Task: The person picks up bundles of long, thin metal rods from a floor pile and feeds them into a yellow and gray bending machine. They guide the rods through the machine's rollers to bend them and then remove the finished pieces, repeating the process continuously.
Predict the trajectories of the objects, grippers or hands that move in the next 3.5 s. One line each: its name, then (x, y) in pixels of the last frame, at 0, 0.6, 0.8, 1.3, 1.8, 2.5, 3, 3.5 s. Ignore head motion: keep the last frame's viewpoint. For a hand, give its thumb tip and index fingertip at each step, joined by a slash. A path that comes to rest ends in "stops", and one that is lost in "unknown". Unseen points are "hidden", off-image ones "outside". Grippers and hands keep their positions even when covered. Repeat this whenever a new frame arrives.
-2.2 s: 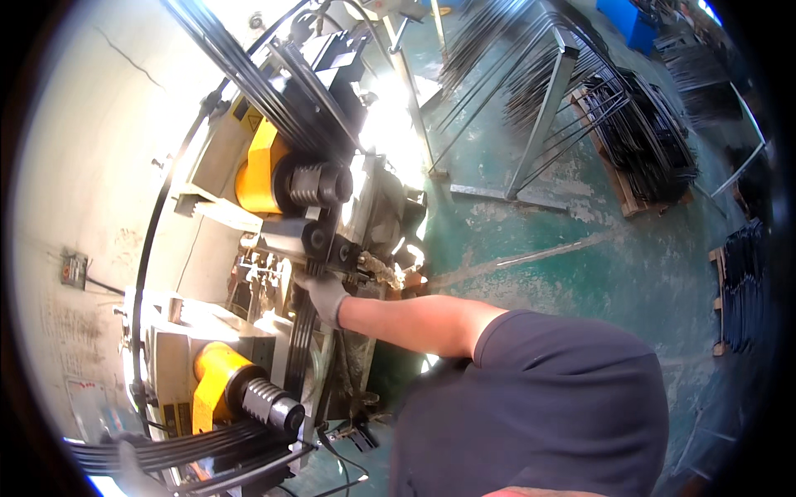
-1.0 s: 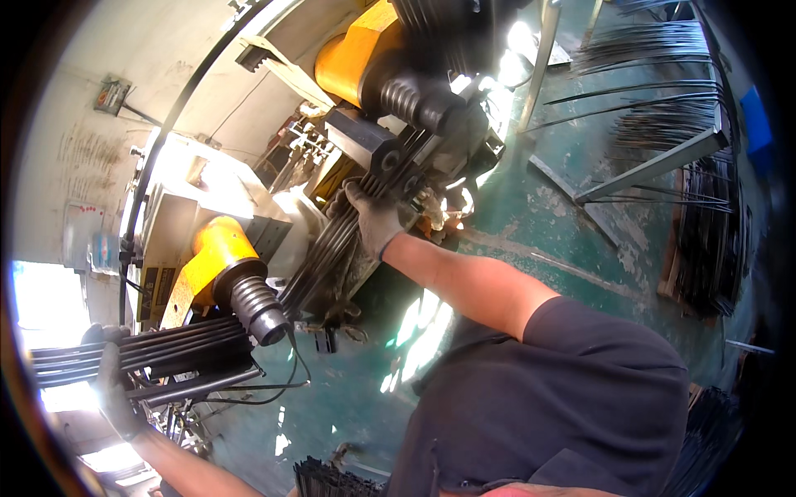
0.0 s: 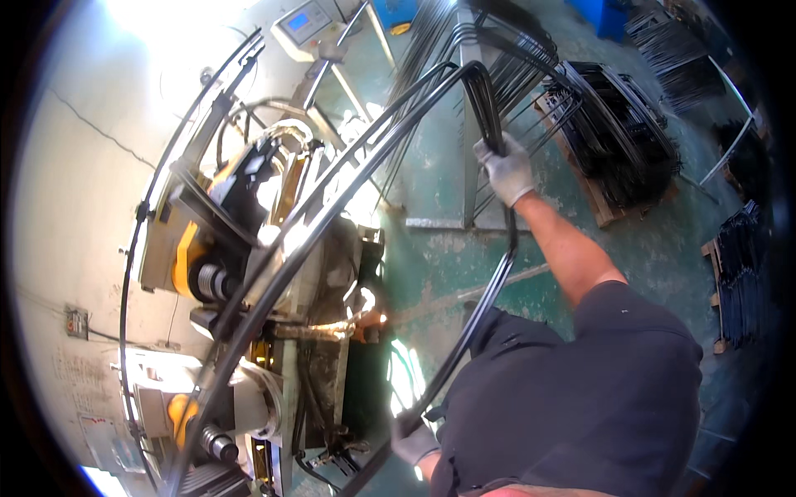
bundle of black metal rods: (507, 211) (496, 49) (487, 27) hidden hidden hidden hidden hidden
left hand: (397, 429)/(398, 422) (438, 270)/(436, 268) (451, 282)/(448, 283) (480, 326)/(475, 328) (506, 474)/(504, 473) outside outside outside
right hand: (472, 148)/(476, 154) (473, 38)/(472, 19) (478, 15)/(485, 9) (515, 246)/(510, 238) (443, 290)/(439, 283) outside outside outside

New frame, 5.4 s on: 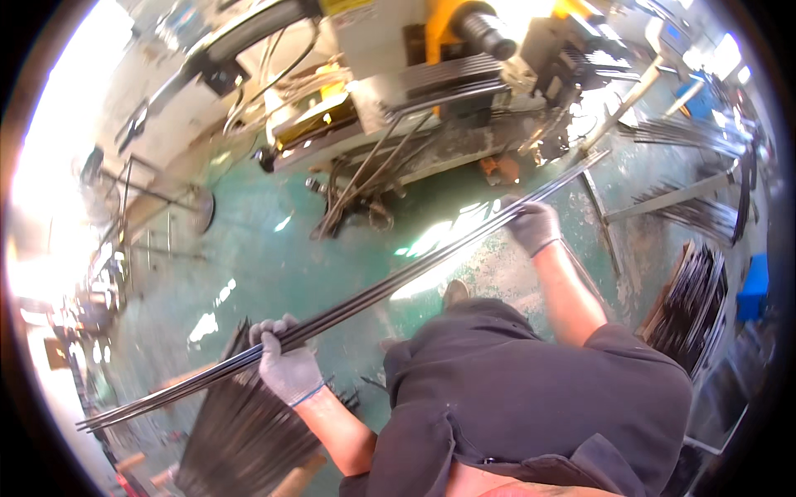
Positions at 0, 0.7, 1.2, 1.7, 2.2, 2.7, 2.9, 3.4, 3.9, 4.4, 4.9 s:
bundle of black metal rods: (398, 281) (472, 105) (515, 70) (519, 72) (520, 78) (483, 86) (476, 76) (475, 109) (519, 122) (519, 159) (512, 100)
left hand: (262, 336)/(257, 328) (268, 172)/(284, 166) (254, 159)/(266, 150) (321, 122)/(333, 115) (302, 134)/(313, 128) (285, 141)/(298, 134) (226, 189)/(235, 177) (174, 229)/(183, 218) (167, 236)/(178, 228) (342, 192)/(354, 193) (363, 119)/(377, 115)
right hand: (521, 205)/(511, 197) (535, 81)/(529, 87) (550, 60)/(545, 64) (533, 63)/(528, 69) (520, 71)/(520, 77) (554, 72)/(549, 75) (582, 71)/(566, 72) (568, 226)/(559, 241) (531, 173)/(529, 186) (538, 167)/(539, 176) (541, 131)/(537, 139)

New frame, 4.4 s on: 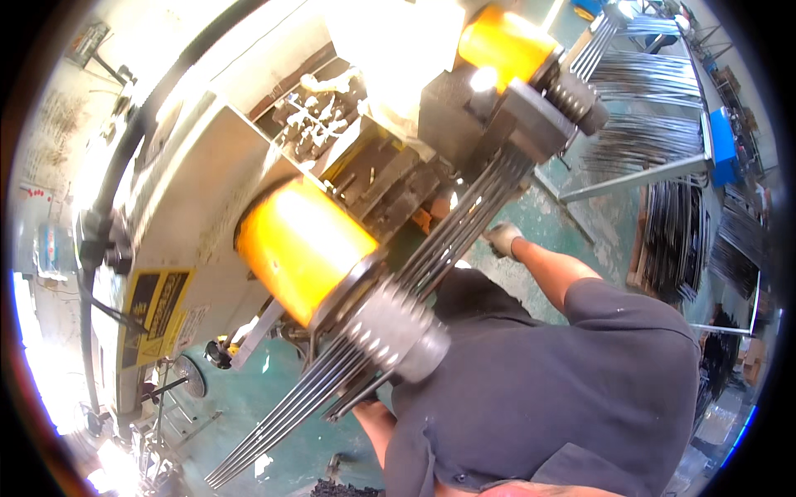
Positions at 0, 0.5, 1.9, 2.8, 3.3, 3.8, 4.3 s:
bundle of black metal rods: (458, 230) (430, 203) (466, 205) (481, 205) (482, 210) (486, 219) (511, 223)
left hand: (312, 383)/(320, 367) (290, 367)/(297, 341) (163, 483)/(133, 446) unknown
right hand: (483, 234)/(487, 240) (479, 225)/(476, 229) (461, 124)/(453, 129) (459, 127)/(453, 133) (459, 123)/(457, 128) (460, 124)/(454, 130) (474, 126)/(470, 129)

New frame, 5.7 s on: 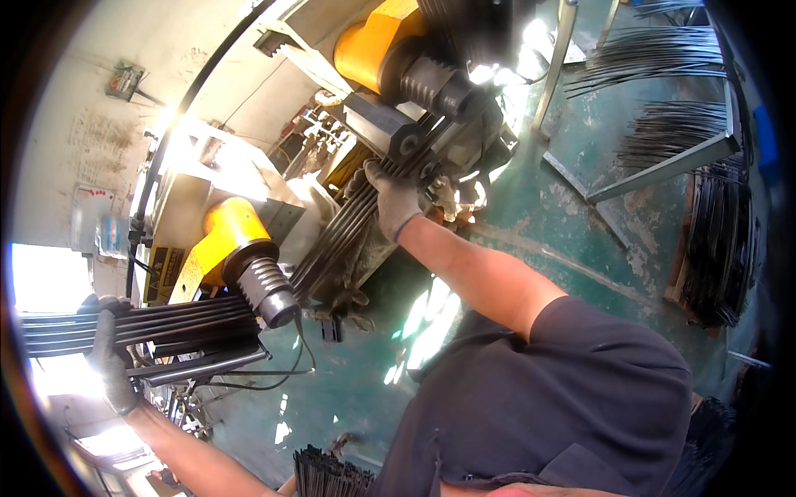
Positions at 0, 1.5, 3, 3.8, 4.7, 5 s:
bundle of black metal rods: (358, 214) (725, 142) hidden hidden hidden hidden
bundle of black metal rods: hidden hidden hidden hidden outside (347, 496)
left hand: (104, 313)/(94, 293) (577, 271)/(572, 264) (455, 468)/(456, 463) outside outside/(408, 494) (368, 496)/(368, 493)
right hand: (370, 163)/(368, 171) (725, 124)/(726, 127) (371, 463)/(348, 457) (352, 480)/(339, 475) (337, 488)/(342, 478) (381, 446)/(380, 435)

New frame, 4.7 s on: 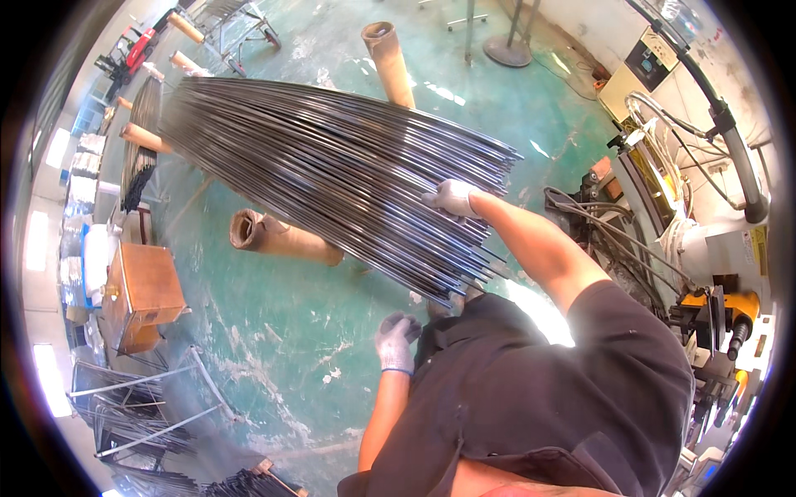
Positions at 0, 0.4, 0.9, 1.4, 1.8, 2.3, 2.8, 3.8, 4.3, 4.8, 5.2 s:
bundle of black metal rods: (311, 149) (394, 208) (472, 296) (629, 333) (677, 346) (702, 330) (706, 334) (709, 348) (703, 329) (688, 321) (677, 313)
left hand: (405, 319)/(402, 312) (401, 248)/(406, 248) (436, 247)/(441, 245) (635, 266)/(636, 256) (671, 182)/(671, 182) (670, 186)/(673, 195) (678, 198)/(679, 206) (683, 208)/(684, 214) (638, 142)/(644, 148) (552, 49)/(561, 55) (560, 53)/(563, 54)
right hand: (426, 200)/(447, 214) (561, 324)/(570, 322) (585, 394)/(588, 397) (643, 391)/(644, 382) (672, 394)/(673, 388) (706, 367)/(706, 365) (709, 354)/(707, 356) (707, 363)/(705, 363) (686, 403)/(683, 391) (611, 406)/(601, 401) (613, 393)/(610, 392)

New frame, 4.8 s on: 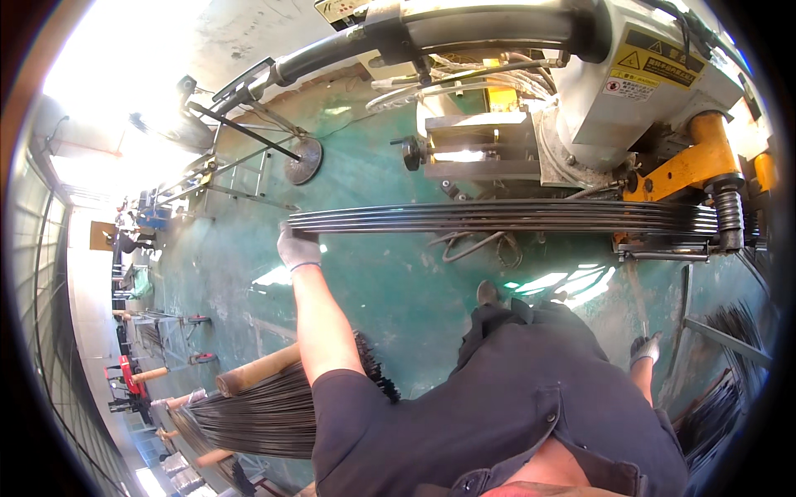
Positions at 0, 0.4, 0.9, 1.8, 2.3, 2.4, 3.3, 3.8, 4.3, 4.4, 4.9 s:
bundle of black metal rods: (659, 219) (641, 221) (657, 230) (677, 205) (713, 206) (710, 205) (735, 220) (746, 232) stops
left hand: (283, 223)/(292, 212) (286, 226)/(291, 212) (366, 238)/(378, 228) (566, 229)/(562, 211) (492, 207)/(503, 186) (485, 202)/(498, 185) unknown
right hand: (662, 330)/(648, 335) (651, 324)/(645, 331) (653, 291)/(647, 298) (689, 270)/(682, 272) (740, 201)/(737, 198) (737, 198)/(735, 196) stops

